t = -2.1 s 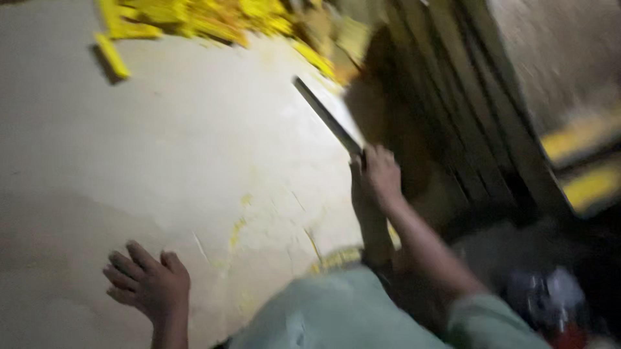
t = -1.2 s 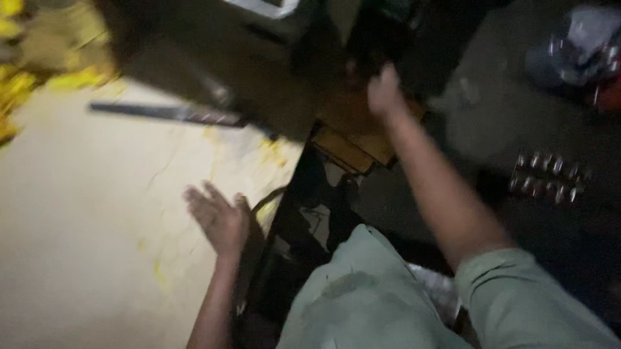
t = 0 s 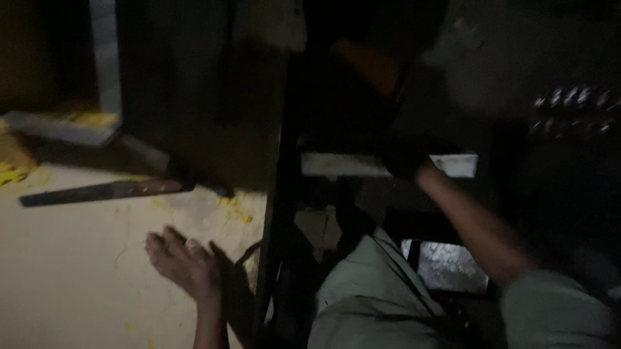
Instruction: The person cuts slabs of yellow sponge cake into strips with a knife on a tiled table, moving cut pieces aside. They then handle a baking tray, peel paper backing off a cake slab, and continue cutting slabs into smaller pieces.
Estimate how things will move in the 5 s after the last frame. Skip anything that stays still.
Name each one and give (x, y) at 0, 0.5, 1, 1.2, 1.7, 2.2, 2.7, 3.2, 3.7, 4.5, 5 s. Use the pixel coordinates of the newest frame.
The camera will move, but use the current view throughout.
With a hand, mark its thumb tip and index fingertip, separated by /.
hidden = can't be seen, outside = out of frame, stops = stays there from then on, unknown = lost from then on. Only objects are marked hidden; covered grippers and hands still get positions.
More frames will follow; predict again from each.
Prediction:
long knife with black handle: (209, 188) (209, 188) (209, 188) (209, 188) (184, 150) (75, 269) (130, 330) outside outside (156, 319) (211, 275)
rectangular metal baking tray: (388, 160) outside outside outside outside outside outside outside outside outside outside
left hand: (195, 236)/(164, 228) outside outside outside outside outside outside outside outside outside outside
right hand: (375, 161)/(376, 151) outside outside outside (218, 170)/(197, 140) (139, 281)/(135, 276) (154, 316)/(118, 335) outside (71, 301)/(76, 288) (150, 275)/(135, 254) (232, 288)/(236, 273)

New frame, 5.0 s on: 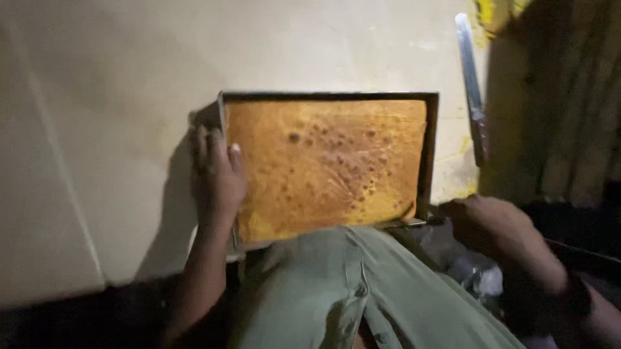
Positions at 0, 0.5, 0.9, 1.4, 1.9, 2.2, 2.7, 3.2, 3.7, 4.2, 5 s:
long knife with black handle: (519, 236) (376, 235) (443, 234) (441, 217) (271, 251) (280, 251) (345, 277) (496, 108) (516, 112) stops
rectangular metal baking tray: (328, 167) (333, 153) (333, 160) (334, 153) (330, 180) (326, 178) (337, 175) (320, 166) (320, 154) (289, 131) (298, 145)
large yellow sponge cake slab with browned top: (326, 167) (326, 151) (326, 153) (331, 151) (329, 176) (328, 175) (336, 172) (313, 164) (312, 147) hidden hidden
left hand: (235, 147)/(215, 129) (225, 162)/(206, 156) (228, 162)/(214, 165) (234, 175)/(219, 171) (213, 102)/(218, 93) (235, 118)/(221, 115) (237, 117)/(231, 106) (223, 110)/(208, 105) (178, 129)/(172, 159) (157, 213)/(149, 191) (169, 141)/(165, 129)
right hand: (449, 224)/(445, 217) (297, 261)/(283, 252) (365, 243)/(350, 233) (417, 230)/(394, 202) (234, 188)/(229, 154) (247, 189)/(244, 170) (330, 247)/(334, 223) (481, 122)/(498, 101) (440, 117)/(441, 117) (408, 176)/(404, 161) (402, 136)/(392, 132)

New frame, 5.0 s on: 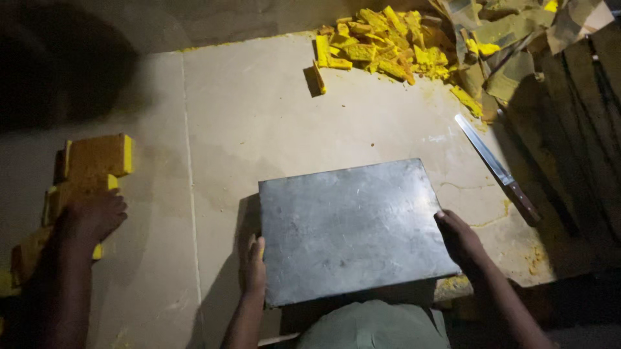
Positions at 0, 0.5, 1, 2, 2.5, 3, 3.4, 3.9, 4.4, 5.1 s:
rectangular metal baking tray: (351, 233) (346, 231) (340, 219) (395, 176) outside outside outside hidden hidden hidden
left hand: (259, 236)/(255, 232) (262, 239)/(260, 242) (266, 229)/(278, 239) (293, 207)/(292, 202) (528, 164)/(523, 126) (479, 226)/(474, 207) (400, 255)/(393, 241) (339, 286)/(323, 273) (264, 219)/(275, 241) (286, 201)/(284, 199)
right hand: (439, 214)/(430, 213) (429, 225)/(427, 212) (434, 214)/(428, 219) (517, 212)/(541, 179) outside unknown

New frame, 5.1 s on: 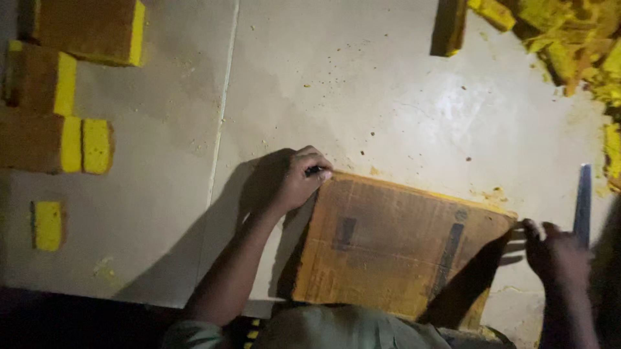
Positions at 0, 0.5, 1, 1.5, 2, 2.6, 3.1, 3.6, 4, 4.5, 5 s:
wide sheet of brown printed baking paper: (409, 225) (425, 234) (484, 215) outside hidden hidden hidden hidden hidden hidden hidden
long strip of brown printed baking paper: (388, 296) (388, 296) (388, 296) (388, 296) (388, 296) (388, 296) (391, 291) (372, 303) (384, 322) (387, 304) (346, 296)
left hand: (329, 173)/(328, 170) (350, 226)/(350, 215) (448, 339)/(451, 329) (330, 261)/(329, 248) (334, 214)/(334, 205) (393, 307)/(392, 296) (432, 338)/(442, 324) (386, 329)/(400, 331) (435, 339)/(432, 331) (471, 322)/(462, 315) (367, 343)/(355, 335)
right hand: (518, 226)/(519, 219) (482, 239)/(505, 220) (546, 241)/(532, 232) outside (487, 240)/(489, 234) (524, 247)/(518, 244) (466, 327)/(471, 323) outside/(445, 344) outside/(451, 345) (477, 314)/(475, 301) (599, 244)/(608, 233)

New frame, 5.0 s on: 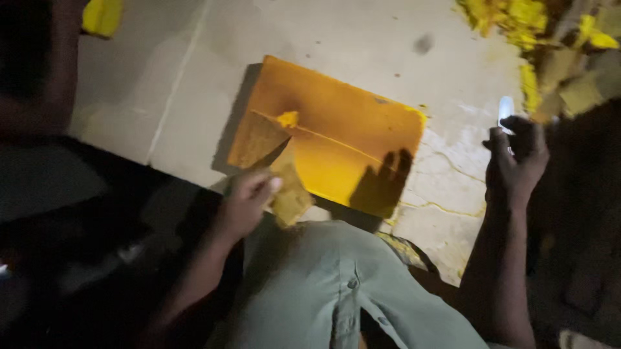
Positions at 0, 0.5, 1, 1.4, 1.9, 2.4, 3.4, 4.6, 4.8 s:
long strip of brown printed baking paper: (275, 165) (119, 158) (126, 131) (420, 65) hidden hidden hidden outside outside
left hand: (276, 181)/(271, 185) (5, 122)/(22, 110) (82, 99)/(106, 103) (200, 93)/(193, 64) (311, 211)/(294, 189) (290, 188)/(290, 172) (304, 27)/(312, 23) (225, 157)/(221, 145) (232, 124)/(226, 102)
right hand: (490, 136)/(498, 127) (362, 164)/(362, 160) (196, 189)/(206, 145) (387, 121)/(403, 97) (466, 263)/(472, 251) (439, 203)/(431, 197) (381, 96)/(370, 100) (346, 59)/(340, 39) (338, 62)/(337, 62)

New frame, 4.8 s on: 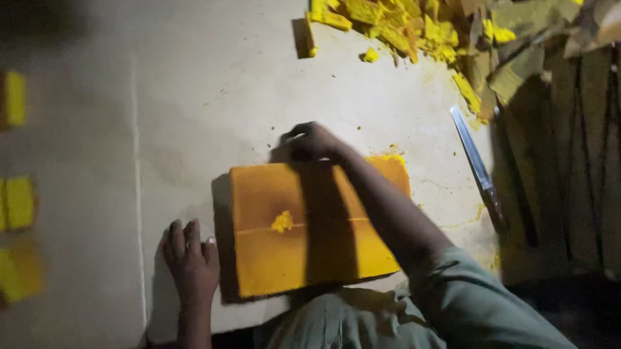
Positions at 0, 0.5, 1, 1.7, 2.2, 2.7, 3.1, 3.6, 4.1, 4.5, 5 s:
long knife with brown wooden handle: (478, 170) (478, 170) (478, 170) (478, 170) (478, 170) (478, 170) (478, 170) (478, 170) (479, 171) (458, 203) (328, 201)
large yellow sponge cake slab with browned top: (322, 225) (322, 225) (319, 214) (298, 139) (298, 139) (298, 139) (299, 140) (311, 203) (314, 227) stops
left hand: (210, 242)/(194, 224) (203, 239)/(188, 216) (251, 245)/(276, 224) (192, 209)/(162, 196) (457, 243)/(446, 209) (259, 280)/(249, 255) (222, 145)/(200, 116) (262, 162)/(250, 141) (260, 275)/(233, 252) (244, 285)/(210, 251) (247, 279)/(222, 236)
right hand: (291, 137)/(288, 136) (429, 199)/(429, 201) (406, 195)/(402, 211) (378, 269)/(376, 262) (409, 299)/(409, 279) (407, 188)/(409, 179) (375, 105)/(382, 83) (346, 154)/(353, 145) (479, 198)/(491, 177) (449, 234)/(451, 223) (327, 236)/(333, 225)

